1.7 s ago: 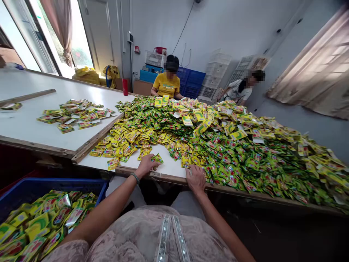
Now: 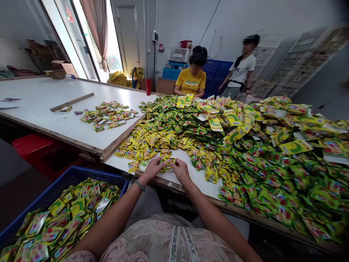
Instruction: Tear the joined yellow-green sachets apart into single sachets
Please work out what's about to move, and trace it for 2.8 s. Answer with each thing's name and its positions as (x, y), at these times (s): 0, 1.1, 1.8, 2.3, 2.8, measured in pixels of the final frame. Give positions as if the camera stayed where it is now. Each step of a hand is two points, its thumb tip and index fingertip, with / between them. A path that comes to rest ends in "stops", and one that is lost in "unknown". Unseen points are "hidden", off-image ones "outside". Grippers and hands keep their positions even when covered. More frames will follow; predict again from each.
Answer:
small bunch of yellow and green sachets: (166, 162) (168, 164) (194, 147) (204, 146) (214, 141)
yellow-green carton pack: hidden hidden hidden (213, 114) (197, 132)
left hand: (166, 163)/(164, 165) (169, 160)/(166, 164) (161, 167)/(161, 164) (208, 130)/(216, 123) (198, 127)/(193, 127)
right hand: (168, 162)/(172, 167) (167, 163)/(166, 165) (192, 143)/(189, 147) (200, 142)/(197, 144) (210, 139)/(206, 140)

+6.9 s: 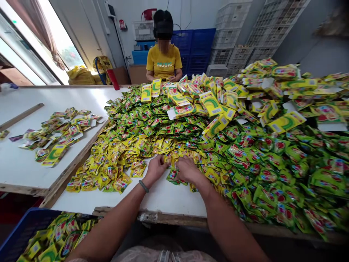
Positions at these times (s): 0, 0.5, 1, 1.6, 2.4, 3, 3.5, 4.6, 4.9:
small bunch of yellow and green sachets: (168, 159) (157, 155) (168, 156) (167, 157) (166, 156) (165, 159) (169, 154) (171, 159) (172, 156)
yellow-green carton pack: (181, 111) (181, 111) (181, 111) (181, 111) (181, 111) (181, 111) (181, 111) (156, 158) (164, 161)
left hand: (169, 162)/(164, 163) (162, 154)/(159, 151) (169, 159)/(164, 154) (165, 158)/(160, 153) (167, 158)/(164, 153) (167, 157)/(163, 157) (166, 148)/(168, 154) (145, 159)/(143, 155) (164, 156)/(163, 145)
right hand: (176, 177)/(179, 170) (176, 157)/(178, 152) (170, 155)/(171, 156) (166, 161)/(168, 158) (168, 154)/(169, 151) (165, 162)/(165, 159) (170, 152)/(170, 151) (170, 165)/(169, 160) (166, 158)/(166, 155)

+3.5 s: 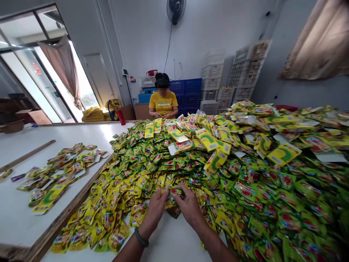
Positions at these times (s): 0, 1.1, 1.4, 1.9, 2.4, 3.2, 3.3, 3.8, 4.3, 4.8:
small bunch of yellow and green sachets: (172, 194) (174, 200) (175, 196) (180, 191) (178, 192) hidden hidden hidden hidden hidden
yellow-green carton pack: (181, 147) (158, 200) (167, 202) (164, 202) (165, 204) (163, 206) (163, 203) (163, 201) (114, 200) (56, 197)
left hand: (168, 186)/(171, 193) (147, 202)/(145, 196) (167, 197)/(165, 183) (164, 197)/(163, 192) (169, 206)/(169, 199) (167, 199)/(166, 195) (167, 198)/(165, 193) (163, 196)/(162, 192) (96, 158)/(85, 157) (167, 195)/(170, 192)
right hand: (173, 190)/(172, 189) (173, 209)/(172, 202) (168, 199)/(169, 194) (178, 187)/(178, 185) (174, 193)/(174, 188) (171, 191)/(171, 196) (171, 190)/(169, 198) (166, 194)/(165, 191) (181, 185)/(180, 186) (178, 207)/(177, 203)

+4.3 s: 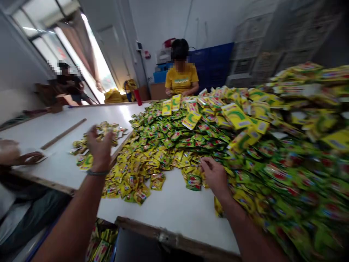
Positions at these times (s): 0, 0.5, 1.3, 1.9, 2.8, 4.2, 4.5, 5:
yellow-green carton pack: (140, 168) (95, 160) stops
small bunch of yellow and green sachets: (194, 182) (194, 176) (191, 171) (195, 171) (191, 175) (195, 163) hidden hidden
yellow-green carton pack: (191, 120) (191, 120) (191, 120) (191, 120) (176, 160) (182, 173) (184, 174) (147, 153)
left hand: (121, 130)/(112, 129) (185, 170)/(188, 168) (184, 165)/(184, 165) (194, 163)/(190, 167) (170, 147)/(170, 150) (185, 172)/(183, 168) (186, 173)/(184, 170) (146, 150)/(144, 149)
right hand: (201, 162)/(199, 163) (196, 182)/(195, 178) (193, 169)/(194, 166) (192, 166)/(190, 167) (188, 177)/(184, 173) (194, 166)/(194, 158) (195, 168)/(194, 160) (199, 164)/(199, 162)

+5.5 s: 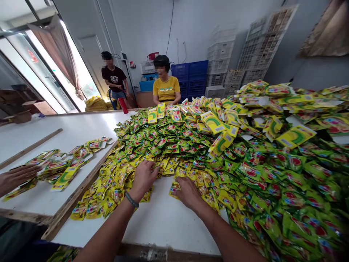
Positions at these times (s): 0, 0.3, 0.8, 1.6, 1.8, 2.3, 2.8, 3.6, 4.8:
small bunch of yellow sachets: (175, 189) (177, 181) (173, 180) (172, 184) (172, 183) (178, 176) (177, 174) (184, 175) hidden
yellow-green carton pack: (152, 116) (152, 116) (152, 116) (152, 116) (152, 116) (152, 115) (146, 114) (170, 185) hidden
left hand: (157, 166)/(154, 166) (153, 169)/(151, 168) (169, 174)/(167, 175) (170, 178)/(171, 179) (171, 181)/(169, 174) (157, 119)/(151, 119) (150, 118)/(148, 114) (173, 183)/(173, 180) (95, 143)/(74, 137)
right hand: (175, 191)/(175, 185) (175, 180)/(178, 181) (174, 177)/(175, 173) (172, 184)/(175, 178) (173, 180)/(174, 172) (174, 175)/(172, 174) (174, 175)/(172, 172) (181, 176)/(179, 174) (182, 173)/(179, 171)

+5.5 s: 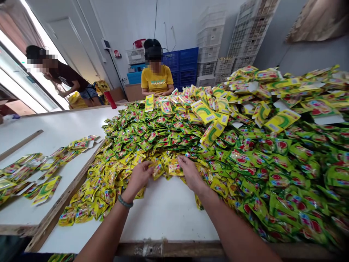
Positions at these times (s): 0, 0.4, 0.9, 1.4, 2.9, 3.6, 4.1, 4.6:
small yellow sachet: (175, 167) (179, 162) (178, 162) (173, 163) (177, 162) (180, 159) (179, 159) (175, 165)
small green sachet: hidden (154, 136) (158, 179) (166, 186) stops
yellow-green carton pack: (212, 133) (212, 133) (212, 133) (212, 133) hidden (150, 184) (163, 181) (159, 184)
left hand: (153, 165)/(155, 165) (159, 146)/(162, 145) (160, 170)/(154, 170) (170, 165)/(166, 165) (162, 182)/(153, 171) (151, 180)/(149, 172) (169, 185)/(170, 179) (161, 184)/(164, 178)
right hand: (176, 159)/(175, 161) (175, 160)/(177, 157) (173, 162)/(174, 161) (172, 161)/(175, 161) (173, 162)/(174, 157) (175, 161)/(175, 155) (174, 160)/(175, 157) (169, 169)/(171, 166)

